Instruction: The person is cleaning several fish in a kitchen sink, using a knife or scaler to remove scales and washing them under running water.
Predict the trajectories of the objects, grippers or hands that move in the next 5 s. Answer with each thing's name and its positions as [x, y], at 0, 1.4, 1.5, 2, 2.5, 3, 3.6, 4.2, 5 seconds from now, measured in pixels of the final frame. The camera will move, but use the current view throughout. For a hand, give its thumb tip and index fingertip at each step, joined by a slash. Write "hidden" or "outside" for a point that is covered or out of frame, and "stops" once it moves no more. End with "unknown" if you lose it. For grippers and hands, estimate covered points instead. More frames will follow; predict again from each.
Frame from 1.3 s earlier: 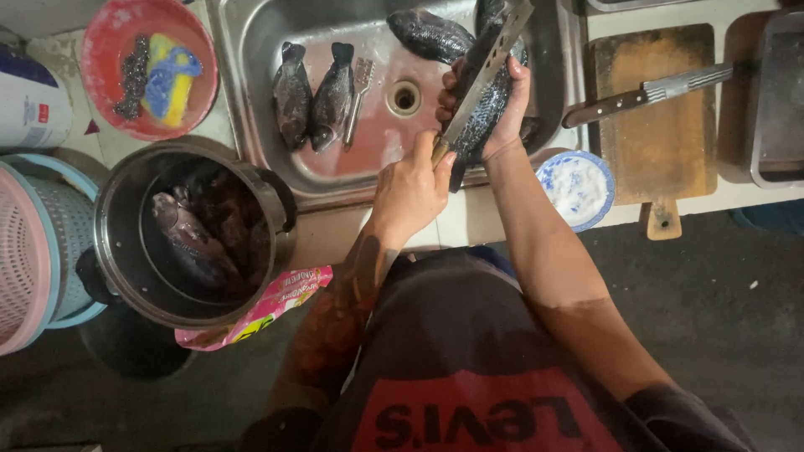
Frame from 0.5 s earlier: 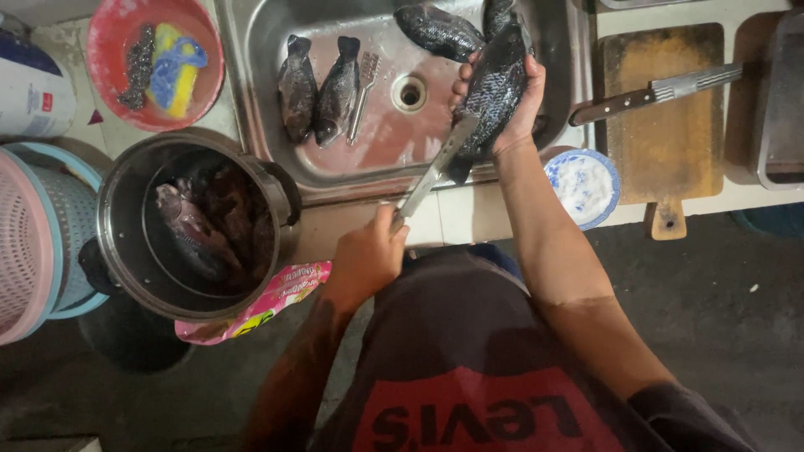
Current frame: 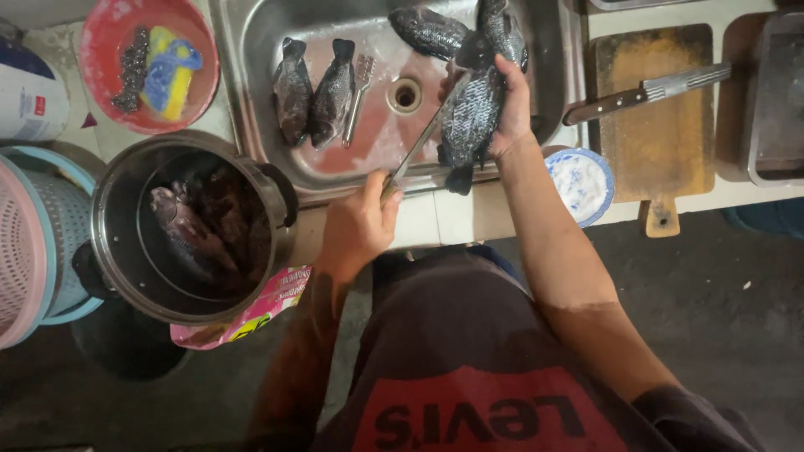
dark whole fish: [472, 110] [468, 110] [470, 107] [477, 104] [470, 111] [467, 111] [483, 105] [468, 111] [436, 117]
wooden-handled cleaver: [425, 136] [419, 126] [408, 129] [389, 116] [427, 120] [428, 122] [434, 152] [399, 95] [403, 96]
left hand: [396, 196]/[388, 175] [387, 180]/[379, 174] [384, 178]/[376, 173] [371, 180]/[358, 155] [395, 181]/[389, 171] [392, 182]/[384, 175] [393, 199]/[389, 180] [379, 143]/[380, 122] [525, 145]/[528, 138]
right hand: [495, 58]/[454, 69] [491, 62]/[468, 77] [493, 60]/[467, 72] [503, 57]/[471, 73] [495, 57]/[472, 68] [490, 60]/[468, 70] [504, 52]/[474, 66] [485, 72]/[473, 77] [479, 109]/[465, 110]

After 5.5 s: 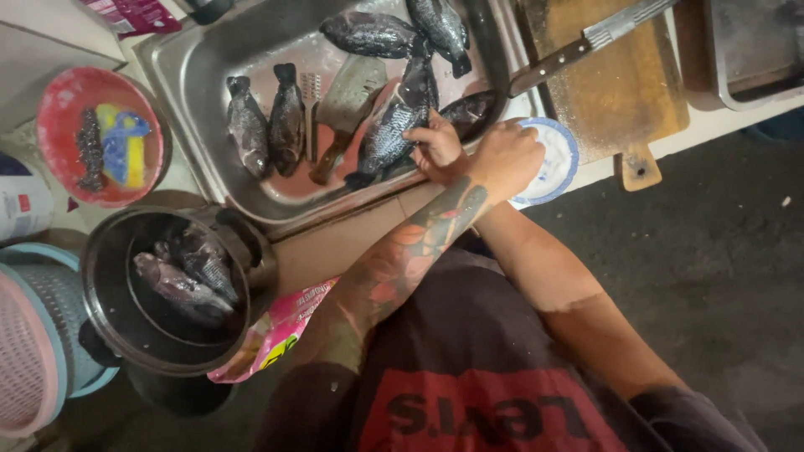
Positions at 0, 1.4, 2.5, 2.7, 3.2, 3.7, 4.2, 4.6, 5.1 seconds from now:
dark whole fish: [396, 123] [418, 117] [394, 131] [393, 133] [398, 130] [415, 69] [415, 106] [410, 70] [411, 117]
left hand: [534, 154]/[531, 157] [392, 69]/[402, 78] [374, 91]/[354, 100] [367, 97]/[363, 113] [380, 119]/[379, 132] [463, 111]/[460, 121] [542, 147]/[536, 155] [466, 97]/[471, 106] [391, 107]/[396, 119]
right hand: [404, 137]/[411, 117] [434, 73]/[408, 88] [384, 81]/[373, 121] [383, 71]/[381, 105] [393, 66]/[391, 91] [411, 78]/[396, 100] [406, 111]/[406, 126] [422, 92]/[406, 89] [410, 70]/[400, 76]

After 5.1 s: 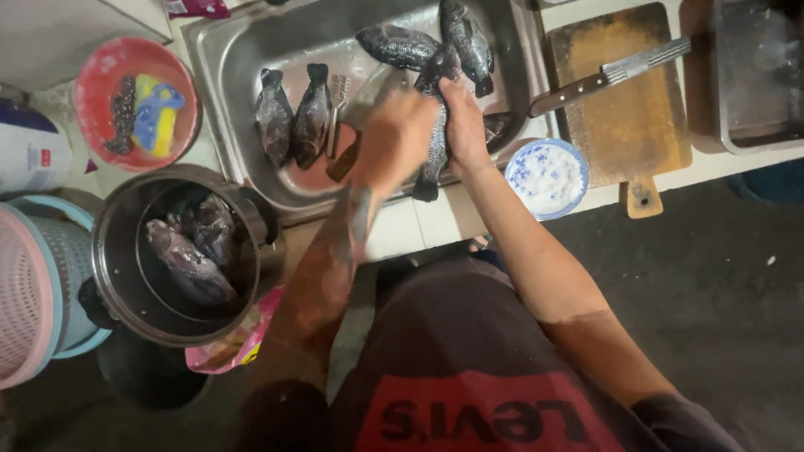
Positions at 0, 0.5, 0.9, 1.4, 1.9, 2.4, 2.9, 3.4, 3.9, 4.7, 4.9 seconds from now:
dark whole fish: [436, 126] [449, 124] [449, 134] [424, 113] [381, 114] [202, 237] [216, 238] stops
left hand: [424, 110]/[427, 121] [440, 121]/[439, 124] [440, 131]/[445, 116] [432, 127]/[416, 97] [370, 143]/[352, 118] [194, 253]/[164, 241] [298, 232]/[286, 207] [348, 100]/[353, 97] [357, 33]/[359, 30] [342, 142]/[325, 132] [333, 142]/[306, 134]
right hand: [445, 80]/[434, 86] [463, 74]/[438, 79] [476, 75]/[420, 85] [435, 81]/[416, 93] [384, 71]/[376, 84] [333, 68]/[343, 68] outside [308, 41]/[307, 46] [408, 149]/[417, 147] [413, 152]/[425, 149] [413, 152]/[425, 148]

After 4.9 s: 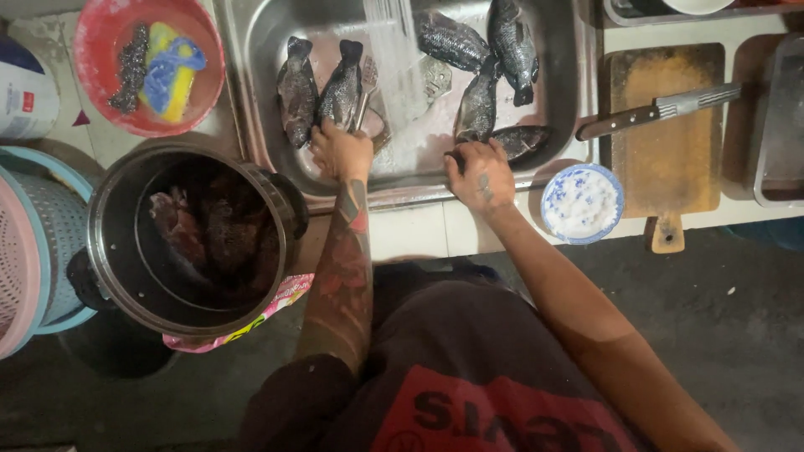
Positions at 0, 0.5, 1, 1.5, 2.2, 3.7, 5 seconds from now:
dark whole fish: [452, 41] [452, 41] [452, 41] [460, 40] [427, 94] [435, 103] [436, 111]
metal fish scaler: [364, 94] [367, 92] [360, 116] [360, 116] [360, 116] hidden [435, 154]
left hand: [356, 133]/[327, 120] [376, 118]/[375, 106] [434, 70]/[433, 46] [450, 60]/[435, 24] [427, 81]/[411, 81] [362, 125]/[344, 112] [418, 184]/[434, 156]
right hand: [446, 159]/[457, 156] [446, 159]/[455, 160] [454, 152]/[457, 162] [458, 151]/[458, 159] [421, 115]/[428, 116] [429, 137]/[435, 113] [479, 88]/[428, 101]

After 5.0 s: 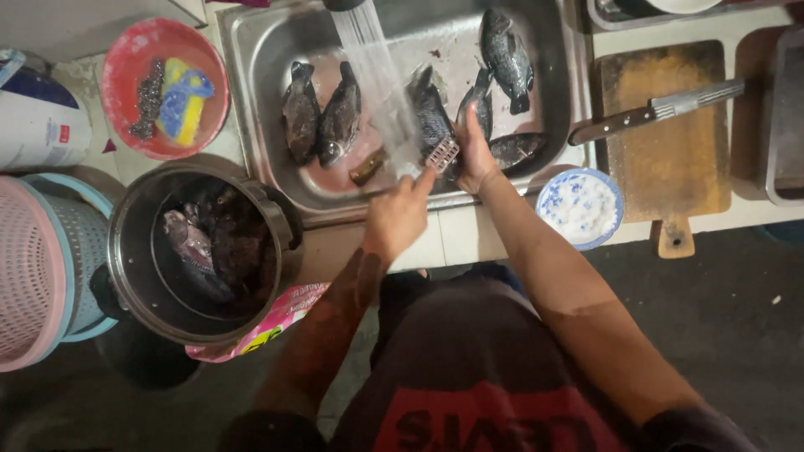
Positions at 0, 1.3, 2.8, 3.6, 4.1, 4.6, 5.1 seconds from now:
metal fish scaler: [433, 164] hidden hidden hidden [442, 166] [434, 152] [423, 143]
left hand: [418, 194]/[432, 166] [407, 165]/[412, 136] [396, 151]/[396, 135] [399, 157]/[396, 129] [422, 191]/[436, 163] [419, 189]/[431, 158] [416, 175]/[424, 149]
right hand: [473, 99]/[428, 115] [464, 102]/[424, 124] [437, 131]/[434, 116] [435, 133]/[432, 117] [470, 101]/[434, 108] [476, 102]/[438, 107] [453, 112]/[435, 129]

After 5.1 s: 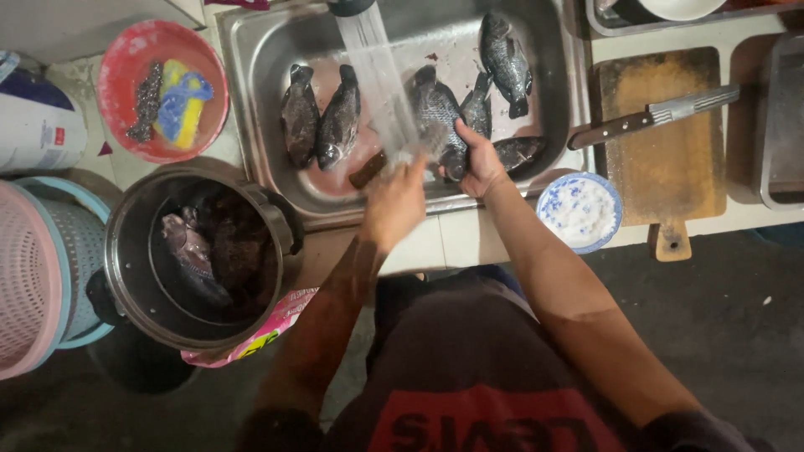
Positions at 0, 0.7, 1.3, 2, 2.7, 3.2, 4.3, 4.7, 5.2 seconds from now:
dark whole fish: [438, 123] [434, 122] [439, 121] [442, 109] [446, 93] [433, 112] [430, 128] [428, 130] [432, 123]
metal fish scaler: [426, 147] [427, 141] [427, 146] [422, 128] [418, 145] [430, 152] hidden hidden [424, 153]
left hand: [418, 179]/[426, 154] [420, 173]/[424, 145] [417, 180]/[421, 153] [414, 173]/[419, 140] [412, 188]/[415, 153] [413, 180]/[420, 152] [409, 164]/[414, 135] [400, 152]/[400, 122] [413, 183]/[420, 156]
right hand: [455, 117]/[436, 133] [447, 122]/[435, 127] [452, 118]/[440, 116] [453, 105]/[459, 100] [451, 91]/[461, 89] [449, 115]/[448, 111] [453, 101]/[439, 117] [447, 104]/[433, 121] [446, 110]/[437, 120]

